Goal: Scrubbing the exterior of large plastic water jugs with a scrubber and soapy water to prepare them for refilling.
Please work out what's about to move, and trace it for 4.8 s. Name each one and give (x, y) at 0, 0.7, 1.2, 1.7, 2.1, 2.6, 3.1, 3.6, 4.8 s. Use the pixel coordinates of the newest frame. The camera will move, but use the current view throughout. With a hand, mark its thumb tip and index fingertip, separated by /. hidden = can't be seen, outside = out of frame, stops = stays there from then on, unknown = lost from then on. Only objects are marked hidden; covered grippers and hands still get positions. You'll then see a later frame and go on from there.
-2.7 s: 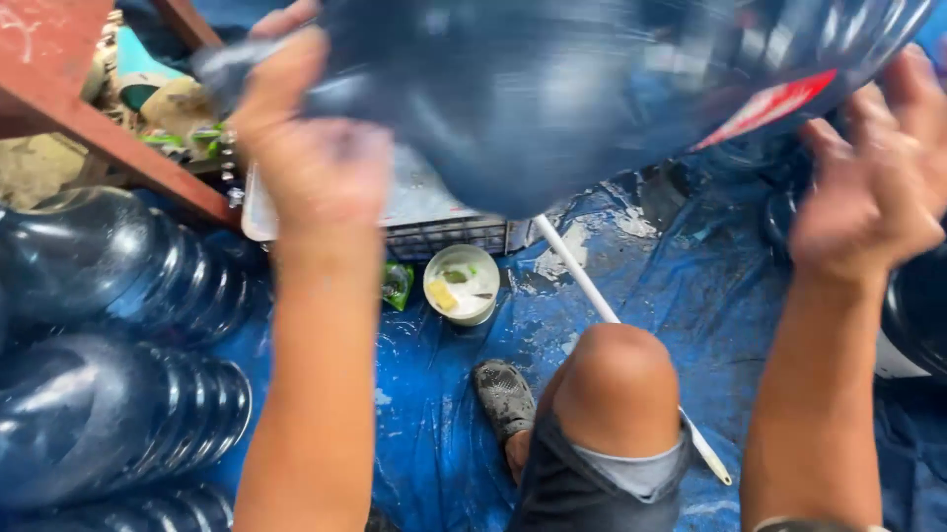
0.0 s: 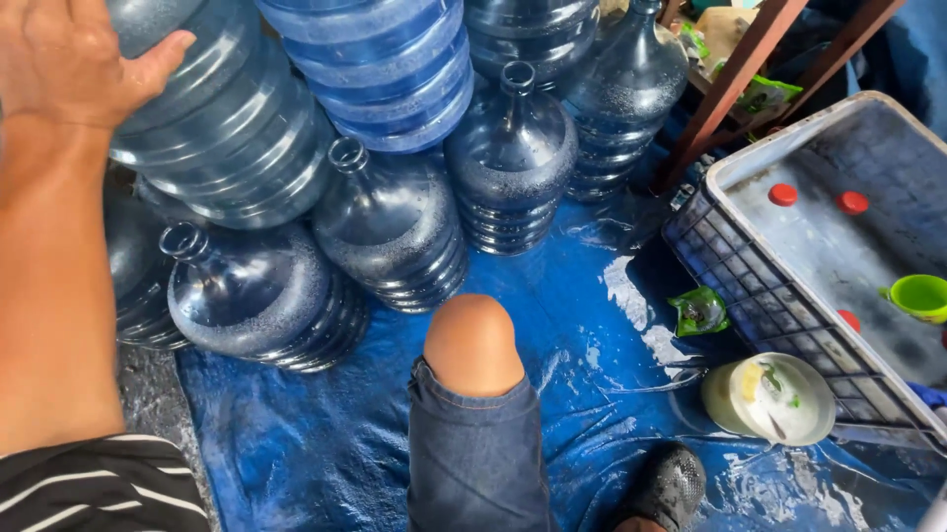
clear blue ribbed water jug: (215, 118) (476, 196) (715, 266) (814, 331) (798, 296) (769, 284) (722, 266) (713, 266) (699, 280)
small brown scrub brush: (777, 427) (777, 427) (777, 427) (777, 427) (787, 376) (822, 368) (727, 317) (741, 334) (737, 345)

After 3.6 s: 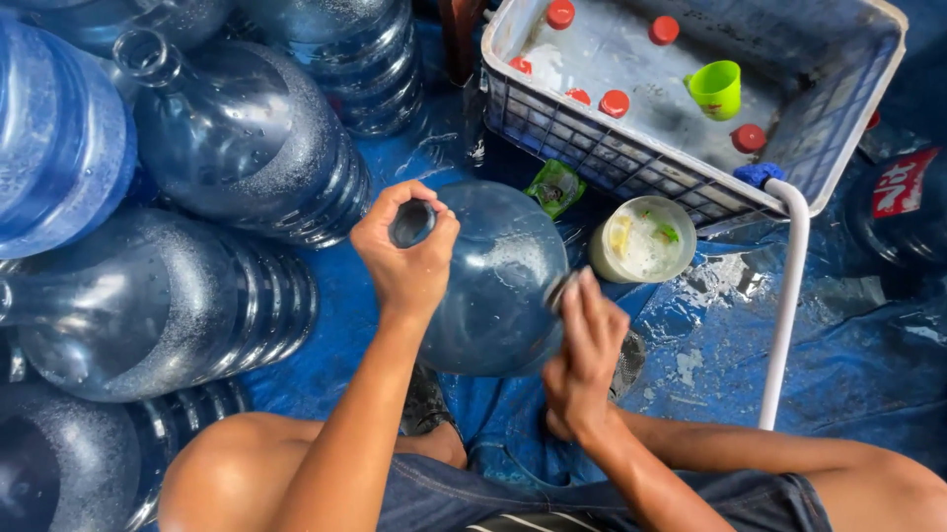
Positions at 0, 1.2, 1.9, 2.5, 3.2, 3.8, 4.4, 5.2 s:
clear blue ribbed water jug: (476, 276) (476, 293) (489, 315) (499, 327) (486, 308) (480, 309) (492, 305) (487, 329)
small brown scrub brush: (562, 293) (567, 303) (553, 259) (534, 240) (494, 308) (501, 323) (446, 375) (541, 252)
left hand: (447, 217)/(438, 200) (450, 234)/(440, 228) (514, 265)/(494, 265) (543, 286)/(520, 278) (525, 278)/(502, 256) (517, 276)/(501, 245) (524, 272)/(510, 248) (531, 317)/(542, 255)
right hand: (554, 340)/(548, 291) (563, 349)/(551, 308) (532, 295)/(544, 252) (550, 274)/(512, 223) (491, 349)/(471, 331) (519, 366)/(474, 346) (488, 399)/(440, 387) (539, 284)/(528, 250)

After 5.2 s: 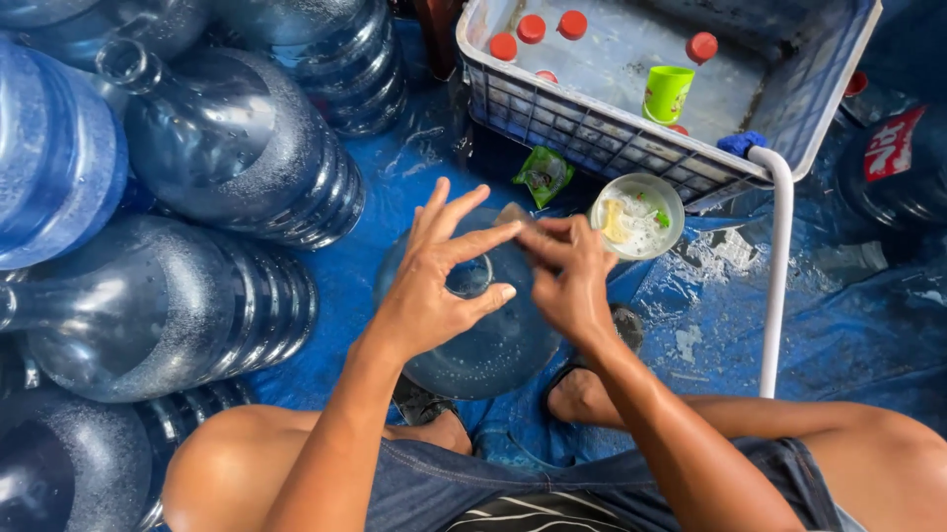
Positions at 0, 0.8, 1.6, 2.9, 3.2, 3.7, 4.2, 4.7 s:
clear blue ribbed water jug: (471, 304) (466, 285) (461, 289) (459, 278) (449, 278) (445, 271) (464, 288) (455, 285)
small brown scrub brush: (525, 229) (566, 267) (474, 309) (532, 308) (543, 287) (477, 350) (543, 307) (503, 289)
left hand: (513, 290)/(520, 228) (512, 290)/(507, 220) (483, 245)/(504, 219) (452, 230)/(413, 199) (442, 222)/(400, 209) (408, 220)/(376, 201) (409, 240)/(378, 216) (411, 241)/(384, 211)
right hand: (525, 262)/(511, 227) (561, 316)/(565, 278) (453, 344)/(482, 297) (539, 331)/(538, 307) (535, 320)/(544, 294) (501, 366)/(493, 349) (549, 337)/(533, 308) (533, 321)/(510, 290)

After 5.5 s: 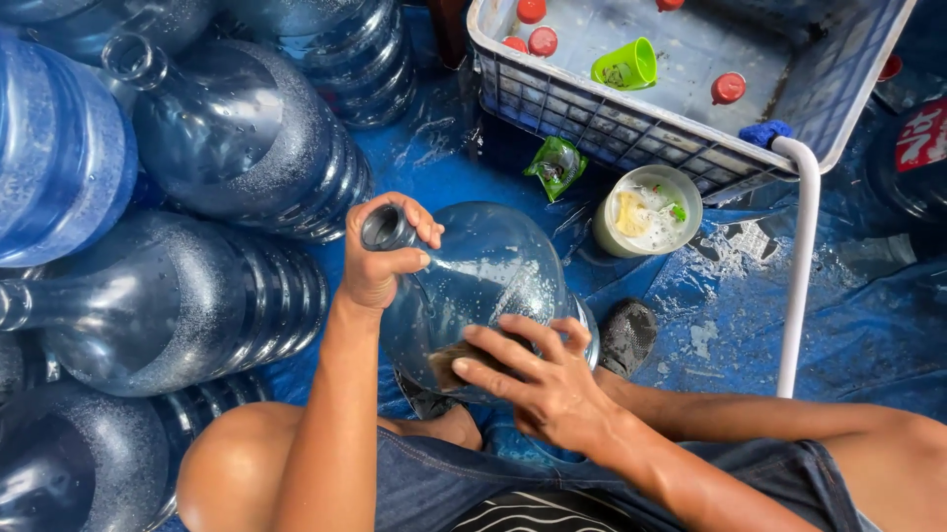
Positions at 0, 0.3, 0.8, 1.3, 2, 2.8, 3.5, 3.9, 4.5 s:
clear blue ribbed water jug: (473, 299) (473, 300) (465, 308) (465, 313) (469, 327) (475, 325) (483, 326) (476, 317) (468, 322)
small brown scrub brush: (462, 364) (517, 352) (552, 335) (559, 295) (534, 273) (499, 293) (518, 224) (529, 274) (485, 256)
left hand: (431, 261)/(413, 229) (430, 262)/(407, 231) (420, 264)/(399, 231) (425, 268)/(403, 234) (456, 306)/(454, 271) (461, 298)/(476, 234) (460, 301)/(466, 197) (468, 290)/(473, 199) (455, 253)/(476, 199)
right hand: (517, 366)/(466, 340) (544, 371)/(525, 347) (549, 359)/(539, 340) (564, 337)/(549, 304) (569, 325)/(522, 279) (503, 319)/(500, 271) (536, 250)/(503, 221) (538, 327)/(527, 273) (495, 284)/(493, 236)

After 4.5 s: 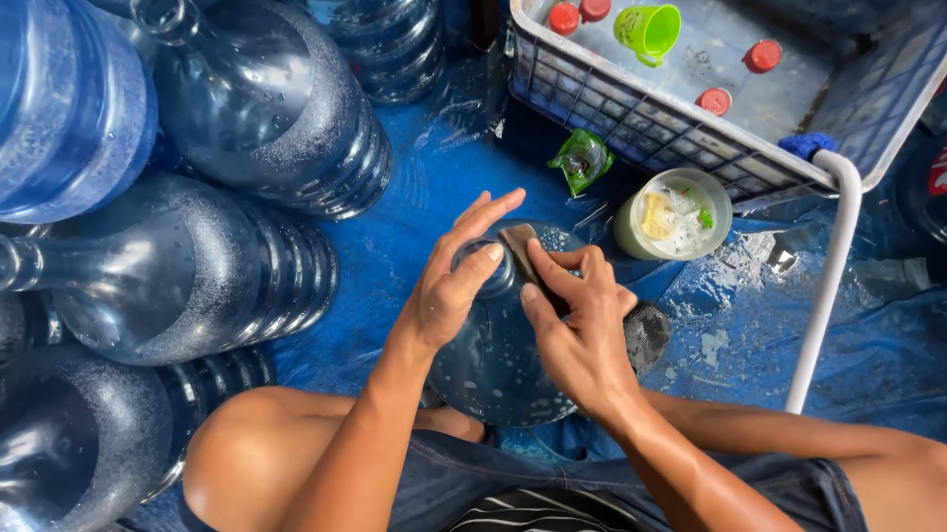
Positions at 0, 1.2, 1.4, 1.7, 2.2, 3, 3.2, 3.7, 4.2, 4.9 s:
clear blue ribbed water jug: (506, 322) (522, 314) (513, 311) (498, 309) (489, 305) (488, 307) (492, 314) (498, 312) (497, 313) (479, 302)
small brown scrub brush: (525, 254) (601, 316) (577, 354) (578, 314) (544, 339) (505, 375) (576, 274) (480, 355) (503, 374) (523, 357)
left hand: (501, 250)/(522, 195) (467, 212)/(511, 222) (486, 234)/(475, 193) (476, 229)/(447, 205) (452, 225)/(427, 204) (457, 242)/(436, 207) (463, 248)/(442, 215) (472, 253)/(455, 225) (465, 251)/(453, 222) (449, 220)/(423, 199)
right hand: (533, 284)/(535, 235) (610, 369)/(594, 329) (587, 377)/(586, 357) (577, 353)/(580, 331) (569, 356)/(560, 342) (552, 392)/(514, 364) (593, 318)/(570, 284) (538, 386)/(503, 343) (521, 394)/(495, 365) (547, 368)/(532, 353)

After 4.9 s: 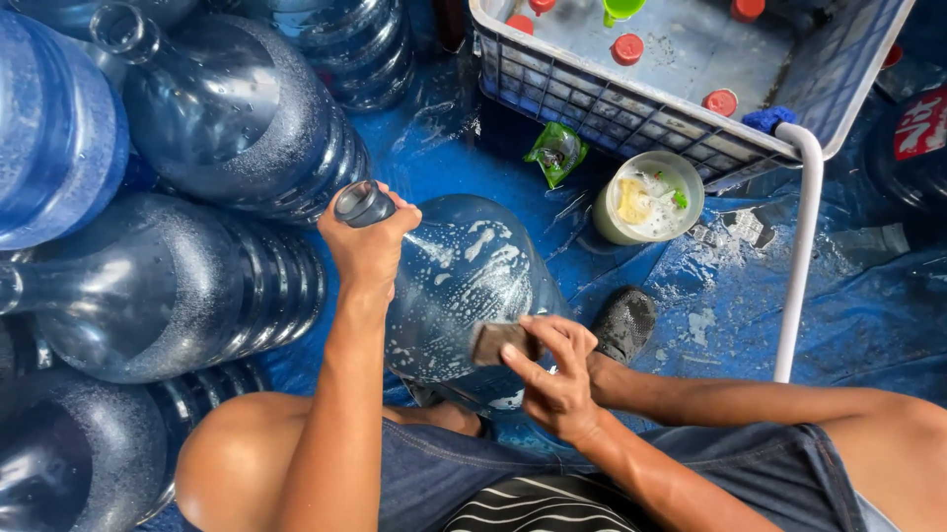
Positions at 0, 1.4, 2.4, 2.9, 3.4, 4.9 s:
clear blue ribbed water jug: (456, 293) (473, 303) (465, 298) (459, 300) (468, 303) (490, 312)
small brown scrub brush: (503, 343) (481, 311) (537, 266) (530, 330) (558, 277) (495, 237)
left hand: (419, 214)/(392, 196) (450, 237)/(429, 211) (437, 235)/(411, 207) (426, 233)/(400, 203) (434, 234)/(410, 204) (490, 290)/(482, 174)
right hand: (528, 352)/(511, 338) (551, 310)/(492, 287) (555, 302)/(544, 275) (551, 340)/(530, 322) (561, 322)/(546, 295) (518, 272)/(496, 228)

